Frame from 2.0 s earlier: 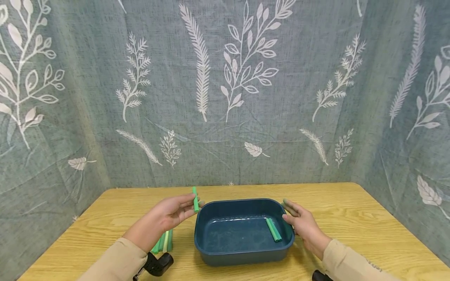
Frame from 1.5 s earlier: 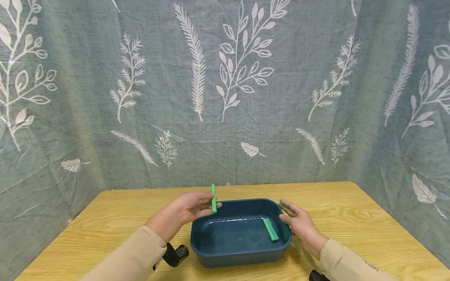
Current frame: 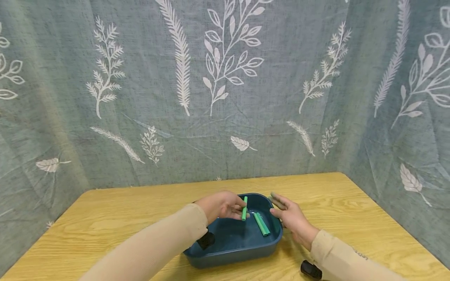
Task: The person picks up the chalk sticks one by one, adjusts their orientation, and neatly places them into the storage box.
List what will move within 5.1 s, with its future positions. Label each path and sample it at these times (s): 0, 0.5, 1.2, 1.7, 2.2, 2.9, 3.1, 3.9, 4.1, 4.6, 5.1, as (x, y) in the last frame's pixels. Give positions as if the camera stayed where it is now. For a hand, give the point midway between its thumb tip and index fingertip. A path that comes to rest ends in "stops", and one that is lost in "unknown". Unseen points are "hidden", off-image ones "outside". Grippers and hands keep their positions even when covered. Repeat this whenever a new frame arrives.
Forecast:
green chalk stick: (245, 208) (248, 220) (255, 225) stops
left hand: (237, 203) (240, 216) (239, 214) (222, 193) (187, 185) (158, 197) (149, 199) (129, 211) (128, 216) (124, 224) (130, 231)

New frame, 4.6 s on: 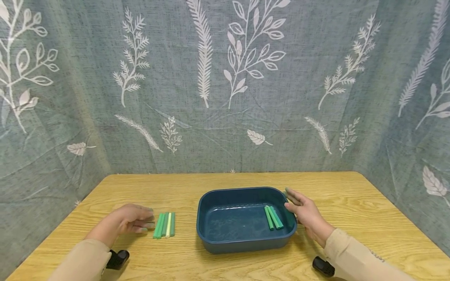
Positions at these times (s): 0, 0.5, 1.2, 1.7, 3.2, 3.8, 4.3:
green chalk stick: (157, 225) (157, 225) (157, 225) (156, 225) (154, 214) (160, 205) (169, 201)
left hand: (144, 209) (149, 215) (151, 218) (150, 218) (148, 208) (157, 200) (162, 194)

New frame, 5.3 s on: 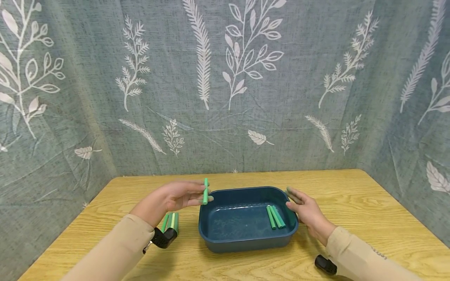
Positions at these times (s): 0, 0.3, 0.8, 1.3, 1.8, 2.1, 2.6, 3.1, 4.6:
green chalk stick: (206, 191) (214, 186) (229, 188) (240, 188) (252, 196) (258, 205) (262, 212) (265, 214) (269, 218)
left hand: (199, 184) (207, 179) (222, 182) (234, 183) (245, 191) (250, 200) (252, 206) stops

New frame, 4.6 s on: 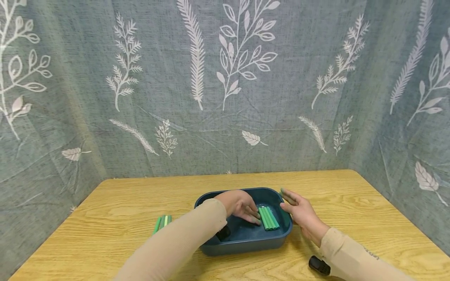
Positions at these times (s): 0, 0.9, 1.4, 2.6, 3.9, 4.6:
left hand: (248, 208) (232, 197) (215, 199) (169, 202) (144, 211) (145, 219)

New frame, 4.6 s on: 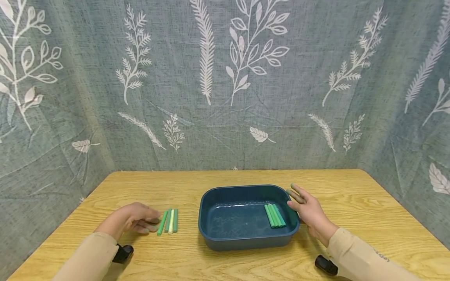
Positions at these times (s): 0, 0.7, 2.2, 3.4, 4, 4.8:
green chalk stick: (162, 223) (161, 221) (160, 217) (170, 196) (212, 181) (260, 196)
left hand: (152, 213) (154, 215) (155, 214) (166, 189) (207, 177) (252, 191)

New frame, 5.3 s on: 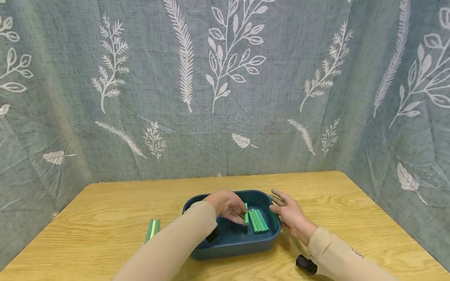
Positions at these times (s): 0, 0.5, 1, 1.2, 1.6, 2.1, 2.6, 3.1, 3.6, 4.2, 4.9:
green chalk stick: (246, 214) (247, 219) (250, 223) stops
left hand: (238, 210) (239, 215) (238, 209) (235, 198) (216, 192) (184, 200) (175, 203) (156, 210) (141, 212) (133, 218) (139, 224)

